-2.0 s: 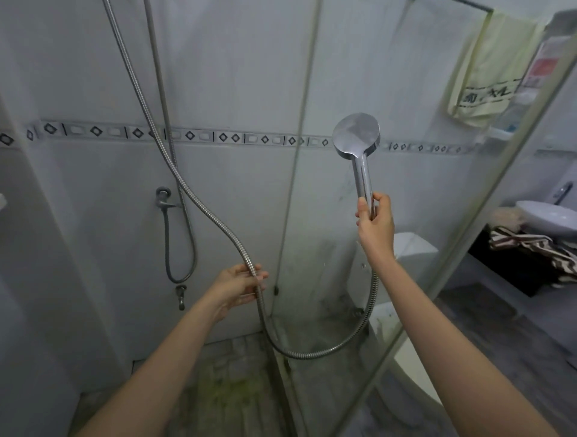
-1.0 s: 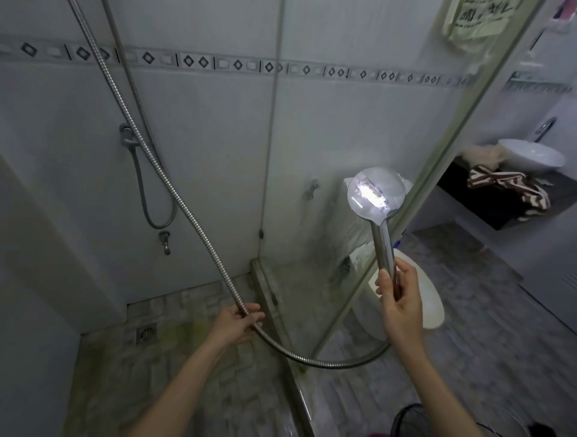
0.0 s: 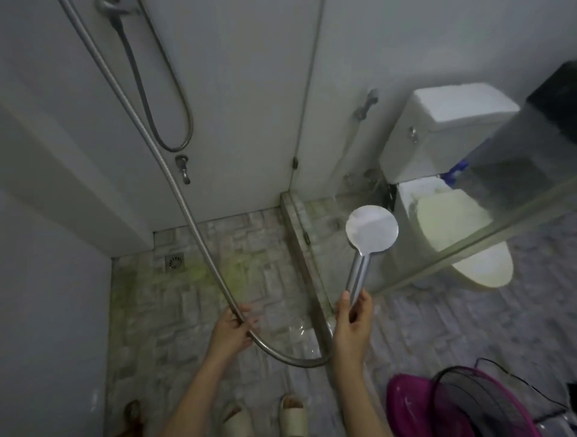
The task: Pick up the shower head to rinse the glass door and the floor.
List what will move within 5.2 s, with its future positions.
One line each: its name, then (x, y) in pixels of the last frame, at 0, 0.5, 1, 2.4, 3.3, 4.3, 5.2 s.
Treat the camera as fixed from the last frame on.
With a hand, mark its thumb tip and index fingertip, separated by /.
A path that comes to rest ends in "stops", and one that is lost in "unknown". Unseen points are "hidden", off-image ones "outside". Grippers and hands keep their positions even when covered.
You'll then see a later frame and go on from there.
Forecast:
chrome shower head: (364, 252) (345, 321) (326, 317) (313, 325) (262, 357) (153, 386) (162, 327)
flexible metal shower hose: (228, 296) (217, 273) (220, 265) (195, 285) (136, 330) outside outside
left hand: (253, 322)/(250, 315) (233, 286)/(232, 282) (233, 274)/(234, 271) (210, 295)/(211, 291) (152, 347)/(151, 337) (18, 382)/(10, 373) (15, 368)/(11, 360)
right hand: (347, 293)/(348, 286) (311, 321)/(315, 318) (296, 319)/(299, 313) (284, 321)/(284, 319) (244, 363)/(245, 362) (148, 383)/(144, 386) (145, 337)/(141, 340)

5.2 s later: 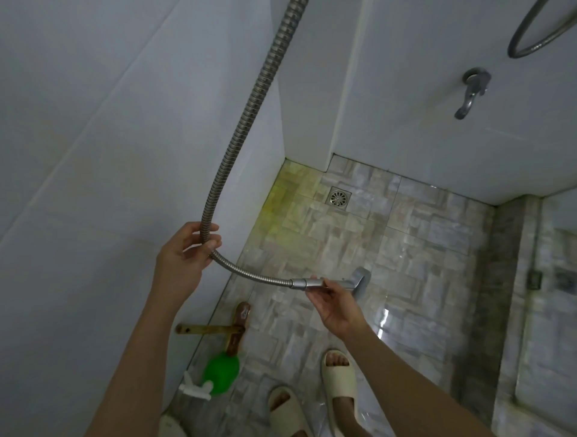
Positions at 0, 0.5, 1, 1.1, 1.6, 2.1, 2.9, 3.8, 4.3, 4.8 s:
chrome shower head: (344, 285) (356, 252) (366, 212) (368, 208) (383, 206) (377, 210) (321, 262) (363, 308) (378, 332) (331, 331)
flexible metal shower hose: (210, 207) (211, 202) (223, 187) (226, 187) (229, 197) (227, 201) (218, 220) (243, 228) (259, 226) (225, 221)
left hand: (215, 240)/(217, 230) (216, 234)/(217, 224) (224, 214)/(227, 210) (227, 211)/(230, 207) (232, 224)/(236, 222) (229, 227)/(231, 221) (216, 247)/(219, 240) (246, 251)/(248, 247) (261, 248)/(262, 245) (228, 244)/(230, 240)
right hand: (320, 281)/(315, 281) (327, 250)/(323, 251) (335, 214)/(329, 212) (336, 209)/(330, 206) (346, 208)/(349, 205) (336, 212)/(341, 209) (298, 278)/(292, 277) (332, 302)/(328, 302) (341, 314)/(342, 312) (306, 323)/(305, 324)

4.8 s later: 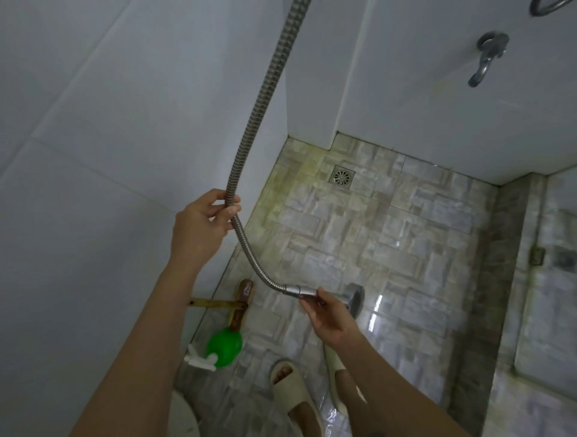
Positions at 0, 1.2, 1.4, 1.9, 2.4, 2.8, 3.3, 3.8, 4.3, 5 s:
chrome shower head: (338, 298) (354, 233) (357, 214) (361, 163) (366, 161) (343, 170) (319, 198) (351, 185) (349, 249) (406, 259)
flexible metal shower hose: (234, 180) (229, 173) (233, 167) (241, 155) (248, 157) (228, 157) (232, 176) (243, 176) (255, 178) (310, 178)
left hand: (237, 205)/(239, 200) (233, 196)/(235, 192) (236, 192)/(238, 186) (242, 181)/(244, 176) (248, 182)/(252, 176) (230, 182)/(233, 175) (231, 201)/(236, 196) (243, 201)/(245, 195) (254, 202)/(259, 198) (313, 196)/(305, 207)
right hand: (313, 292)/(313, 292) (322, 238)/(321, 238) (323, 224)/(325, 220) (324, 179)/(330, 176) (328, 175)/(336, 170) (311, 190)/(314, 185) (295, 222)/(295, 220) (314, 206)/(320, 200) (324, 257)/(318, 258) (371, 255)/(368, 254)

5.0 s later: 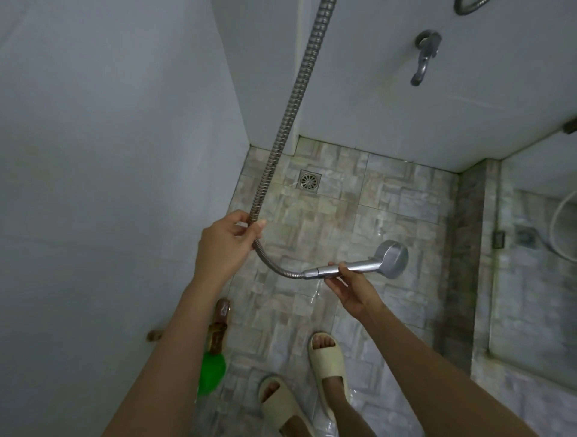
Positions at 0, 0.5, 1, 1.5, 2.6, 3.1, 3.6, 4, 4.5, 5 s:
chrome shower head: (371, 265) (427, 234) (434, 164) (409, 125) (382, 184) (335, 284) (302, 288) (282, 289) (293, 255) (304, 220)
flexible metal shower hose: (258, 200) (268, 160) (252, 137) (245, 138) (227, 149) (221, 176) (179, 196) (168, 197) (164, 199) (173, 199)
left hand: (263, 219)/(258, 230) (277, 181)/(276, 179) (264, 158)/(263, 155) (252, 158)/(251, 156) (229, 174)/(230, 171) (221, 198)/(222, 193) (182, 221)/(182, 213) (170, 222)/(171, 213) (166, 224)/(167, 215) (175, 222)/(176, 214)
right hand: (338, 264)/(335, 263) (386, 231)/(390, 231) (384, 175)/(394, 171) (366, 147)/(375, 140) (340, 195)/(347, 190) (299, 279)/(300, 279) (270, 285)/(269, 287) (254, 290)/(251, 292) (262, 265)/(262, 262) (272, 235)/(276, 230)

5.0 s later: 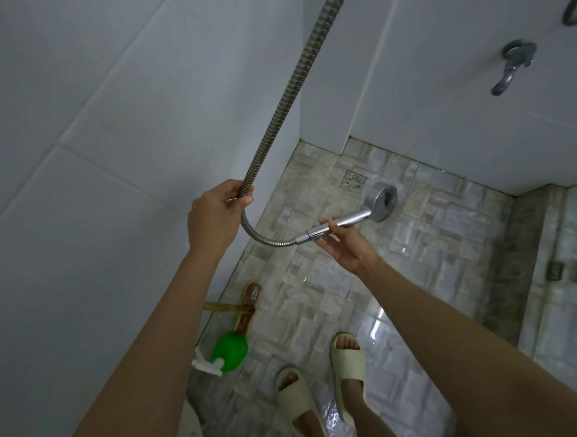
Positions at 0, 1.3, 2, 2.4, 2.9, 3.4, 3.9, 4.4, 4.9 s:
chrome shower head: (362, 214) (429, 266) (567, 334) outside outside (534, 168) (531, 151) outside hidden
flexible metal shower hose: (252, 173) (316, 189) (398, 210) (404, 174) (410, 154) (369, 137) (368, 136) outside hidden
left hand: (249, 195)/(252, 187) (313, 216)/(315, 210) (405, 242)/(409, 249) (415, 205)/(421, 201) (420, 183)/(425, 181) (373, 164)/(380, 157) (374, 162)/(370, 158) outside unknown
right hand: (327, 225)/(332, 220) (392, 266)/(393, 266) (510, 312)/(509, 313) (528, 283)/(526, 280) (540, 226)/(548, 225) (491, 179)/(498, 170) (490, 172)/(495, 160) outside unknown

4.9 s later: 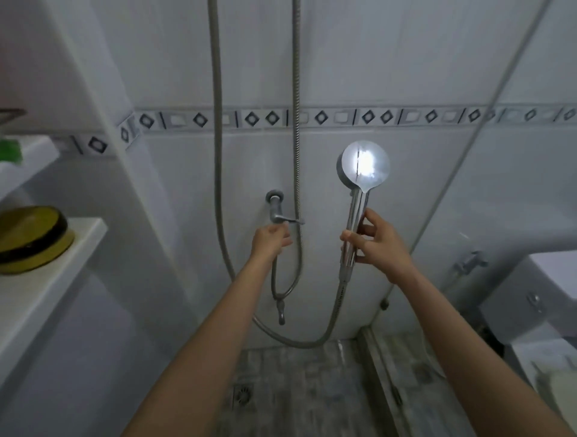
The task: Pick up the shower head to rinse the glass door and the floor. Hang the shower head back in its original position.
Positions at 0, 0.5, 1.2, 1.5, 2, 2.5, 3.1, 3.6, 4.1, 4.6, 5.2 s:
chrome shower head: (360, 191) (378, 157) (446, 88) (476, 66) outside hidden hidden hidden hidden hidden hidden
flexible metal shower hose: (225, 252) (238, 229) (252, 278) (208, 265) (315, 179) (405, 24) outside outside (373, 148) hidden hidden
left hand: (286, 227)/(291, 233) (285, 230)/(280, 228) (297, 306)/(290, 306) (286, 233)/(281, 241) (373, 113)/(373, 125) outside outside outside (299, 52)/(307, 45) outside outside
right hand: (342, 233)/(348, 222) (358, 201)/(360, 190) (411, 138)/(418, 129) (458, 111)/(444, 117) outside unknown

